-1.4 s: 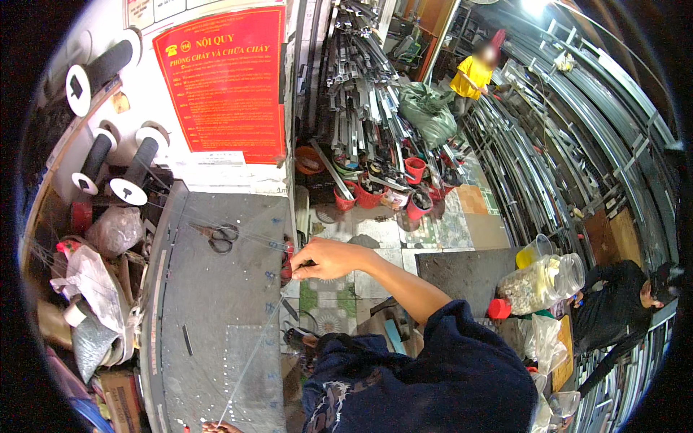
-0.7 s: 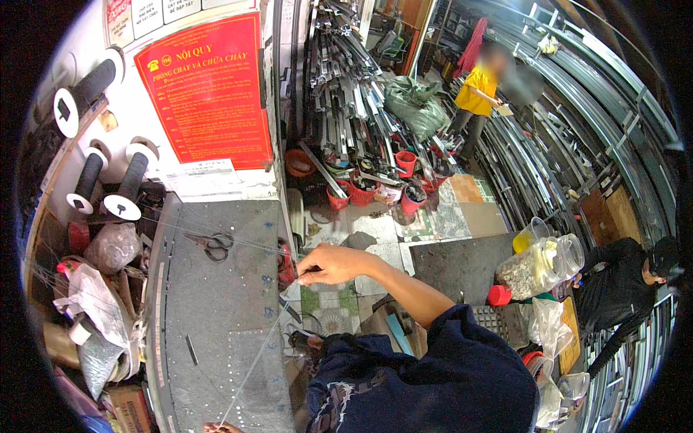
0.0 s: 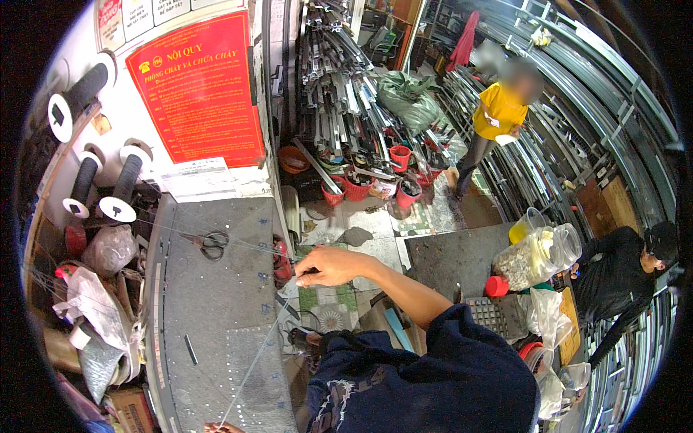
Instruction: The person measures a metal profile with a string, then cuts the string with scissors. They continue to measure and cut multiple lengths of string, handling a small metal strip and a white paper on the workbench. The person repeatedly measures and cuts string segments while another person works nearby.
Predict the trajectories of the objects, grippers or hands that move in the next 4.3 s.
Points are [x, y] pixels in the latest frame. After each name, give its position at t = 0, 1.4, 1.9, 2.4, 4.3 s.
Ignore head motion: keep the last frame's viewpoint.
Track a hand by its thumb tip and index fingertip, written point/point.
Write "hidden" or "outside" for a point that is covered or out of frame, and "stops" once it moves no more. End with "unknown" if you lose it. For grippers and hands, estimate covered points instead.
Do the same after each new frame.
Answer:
thin gray string strands: [253, 360] [261, 348] [271, 361] [307, 403] [306, 390]
left hand: [213, 432]/[206, 427] [212, 425]/[205, 417] [213, 427]/[209, 420] outside outside
right hand: [299, 285]/[306, 283] [307, 281]/[315, 280] [313, 302]/[320, 303] [338, 339]/[347, 336] [304, 197]/[305, 201]

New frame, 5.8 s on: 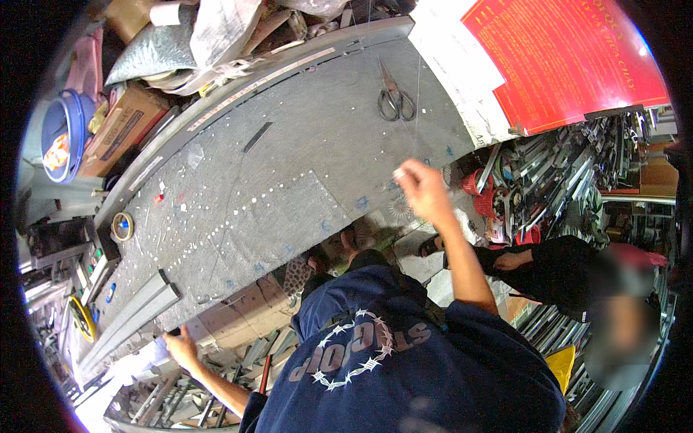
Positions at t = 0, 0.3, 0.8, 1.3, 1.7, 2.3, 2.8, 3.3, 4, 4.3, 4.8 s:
thin gray string strands: [292, 258] [318, 242] [290, 281] [288, 280] [283, 267] [243, 298] [268, 290] [290, 288] [317, 244] [261, 278] [267, 288]
left hand: [185, 325]/[167, 331] [293, 276]/[283, 256] [295, 288]/[289, 275] [268, 300]/[266, 302] [252, 295]/[248, 294] [183, 339]/[184, 341] [174, 320]/[173, 321] [170, 321]/[169, 323] [166, 329]/[166, 331] [185, 322]/[179, 320] [268, 293]/[265, 287]
right hand: [399, 175]/[402, 177] [301, 261]/[307, 256] [288, 285]/[297, 282] [315, 267]/[324, 258] [332, 228]/[337, 227] [348, 234]/[356, 230] [393, 242]/[398, 242] [423, 256]/[425, 262] [475, 145]/[473, 150] [355, 215]/[357, 215] [263, 292]/[273, 287]

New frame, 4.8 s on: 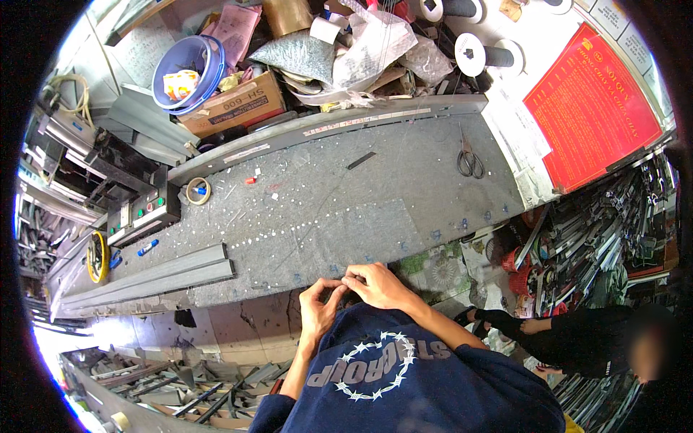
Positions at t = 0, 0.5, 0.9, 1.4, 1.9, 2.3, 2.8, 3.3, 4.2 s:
thin gray string strands: [344, 281] [367, 238] [351, 295] [321, 287] [319, 302] [331, 306] [394, 268] [377, 269] [359, 271]
left hand: [342, 288]/[340, 283] [296, 281]/[295, 281] [300, 314]/[298, 315] [214, 315]/[214, 316] [202, 299]/[201, 302] [197, 301]/[192, 301] [190, 295]/[186, 298] [190, 313]/[186, 318] [357, 278]/[355, 278]
right hand: [344, 281]/[351, 282] [441, 195]/[453, 195] [400, 274]/[406, 275] [450, 245]/[455, 244] [436, 293]/[440, 294] [444, 312]/[441, 318] [530, 218]/[529, 223] [508, 212]/[505, 220] [361, 273]/[368, 275]

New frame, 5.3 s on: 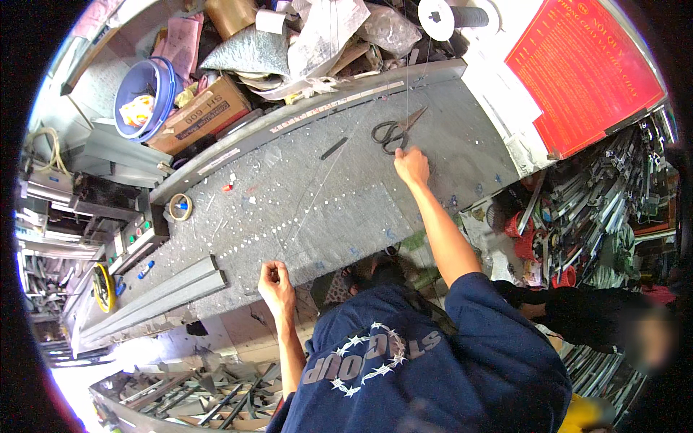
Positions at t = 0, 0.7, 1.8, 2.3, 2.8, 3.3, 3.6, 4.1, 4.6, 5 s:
thin gray string strands: [314, 198] [319, 194] [342, 282] [340, 298] [374, 258] [338, 307] [304, 290] [303, 305] [312, 286] [324, 271]
black-handled scissors: [398, 130] [414, 133] [373, 121] stops
left hand: [280, 263]/[282, 269] [287, 266]/[288, 270] [315, 305]/[314, 305] [326, 301]/[323, 300] [313, 286]/[310, 289] [286, 318]/[282, 319] [215, 316]/[214, 319] [210, 311]/[208, 313] stops
right hand: [396, 152]/[406, 158] [423, 127]/[424, 132] [356, 244]/[353, 238] [337, 311]/[334, 294] [438, 233]/[446, 234] [399, 293]/[403, 292] [412, 242]/[418, 242] [407, 288]/[412, 291] [416, 253]/[420, 254] [436, 214]/[443, 213]

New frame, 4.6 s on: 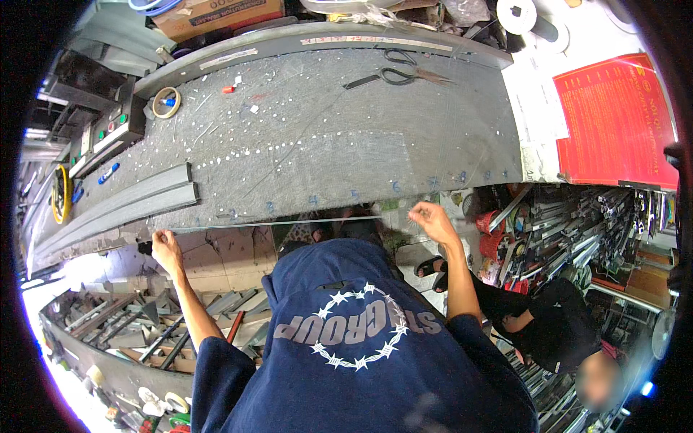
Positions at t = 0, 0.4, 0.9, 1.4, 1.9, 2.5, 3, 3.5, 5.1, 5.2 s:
thin gray string strands: [292, 222] [311, 207] [307, 206] [293, 211] [345, 201] [364, 196] [327, 181] [325, 175] [342, 175] [340, 170]
small dark metal strip: [361, 81] [361, 81] [361, 81] [361, 81] [361, 81] [361, 81] [354, 85] [365, 87] [370, 39] [390, 25]
left hand: [166, 230]/[164, 232] [166, 230]/[164, 234] [166, 228]/[166, 232] [175, 238]/[166, 236] [334, 210]/[336, 198] [347, 201]/[348, 197] [327, 174]/[327, 176] [321, 167]/[323, 172] [337, 178]/[338, 183] [335, 175]/[337, 180]
right hand: [409, 216]/[412, 217] [440, 184]/[446, 185] [439, 182]/[446, 187] [411, 183]/[420, 186] [338, 207]/[349, 199] [361, 198]/[367, 192] [359, 92]/[358, 85] [370, 93]/[367, 91] [375, 37]/[374, 28] [381, 34]/[383, 27]

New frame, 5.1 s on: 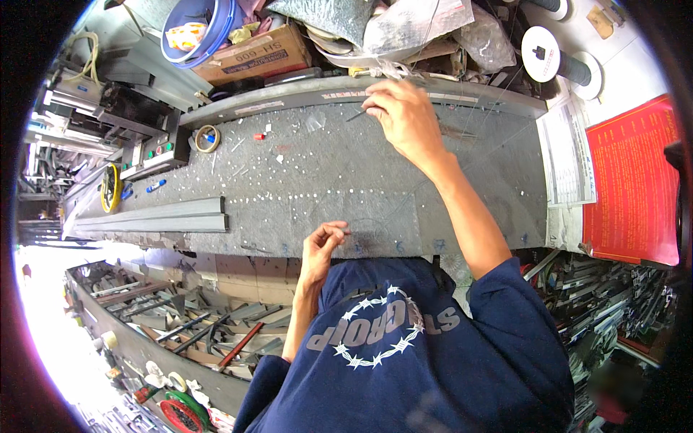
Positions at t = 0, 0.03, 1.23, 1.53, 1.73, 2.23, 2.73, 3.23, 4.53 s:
thin gray string strands: [346, 232] [345, 227] [349, 195] [353, 199] [355, 202] [361, 205] [374, 209] [378, 212] [385, 236]
small dark metal strip: [362, 111] [380, 95] [365, 220] [363, 220] [359, 224] [363, 222] [375, 224] [379, 225] [391, 235]
left hand: [341, 234]/[342, 238] [340, 231]/[341, 236] [346, 199]/[344, 201] [346, 198]/[346, 200] [351, 204]/[349, 207] [361, 210]/[357, 211] [373, 213]/[368, 213] [377, 214]/[371, 210] [378, 239]/[380, 236]
right hand: [370, 106]/[368, 97] [374, 105]/[375, 96] [372, 233]/[376, 237] [366, 236]/[372, 243] [363, 239]/[367, 243] [366, 244]/[370, 250] [379, 246]/[380, 254] [382, 248]/[383, 256] [386, 245]/[386, 256]

